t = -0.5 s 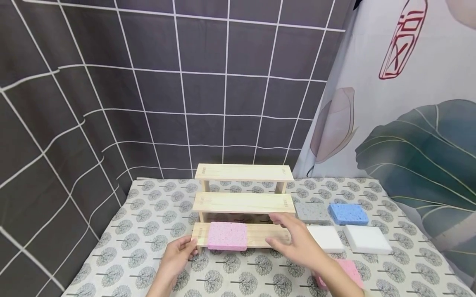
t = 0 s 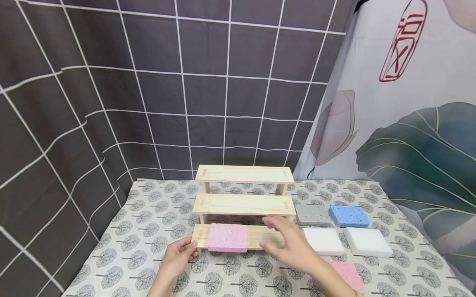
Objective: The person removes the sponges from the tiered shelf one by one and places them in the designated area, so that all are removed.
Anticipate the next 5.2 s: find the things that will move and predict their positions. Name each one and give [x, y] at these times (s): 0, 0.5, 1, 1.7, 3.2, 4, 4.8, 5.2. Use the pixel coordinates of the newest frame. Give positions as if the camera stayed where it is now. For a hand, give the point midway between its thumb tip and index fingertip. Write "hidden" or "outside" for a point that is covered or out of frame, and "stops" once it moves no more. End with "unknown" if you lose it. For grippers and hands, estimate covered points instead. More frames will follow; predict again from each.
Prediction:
pink sponge: [228, 238] [228, 238] [228, 238] [228, 237] [229, 237] [238, 237] [254, 235] [258, 236]
right hand: [264, 233] [257, 234] [251, 236] [244, 236] [235, 239] [244, 238] [261, 236] [266, 236]

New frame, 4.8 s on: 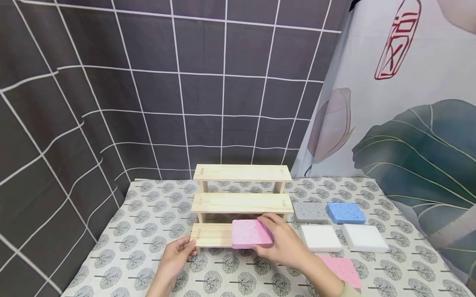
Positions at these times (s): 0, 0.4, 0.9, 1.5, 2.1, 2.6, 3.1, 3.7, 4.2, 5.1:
pink sponge: [252, 233] [256, 234] [265, 236] [275, 234] [287, 234] [296, 233] [306, 234] [320, 237] [334, 239] [351, 246]
right hand: [260, 234] [264, 234] [271, 236] [282, 234] [294, 234] [304, 233] [315, 235] [329, 238] [343, 242] [360, 248]

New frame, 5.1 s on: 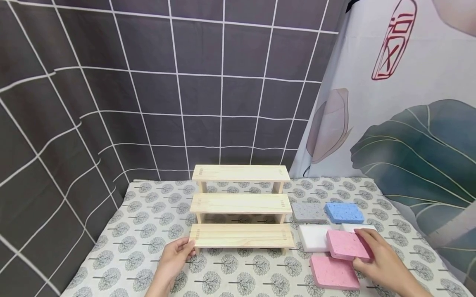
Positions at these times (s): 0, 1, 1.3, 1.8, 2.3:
pink sponge: [349, 245] [367, 254] [373, 259] [374, 267] [376, 267]
right hand: [358, 247] [376, 256] [381, 260] [383, 267] [385, 269]

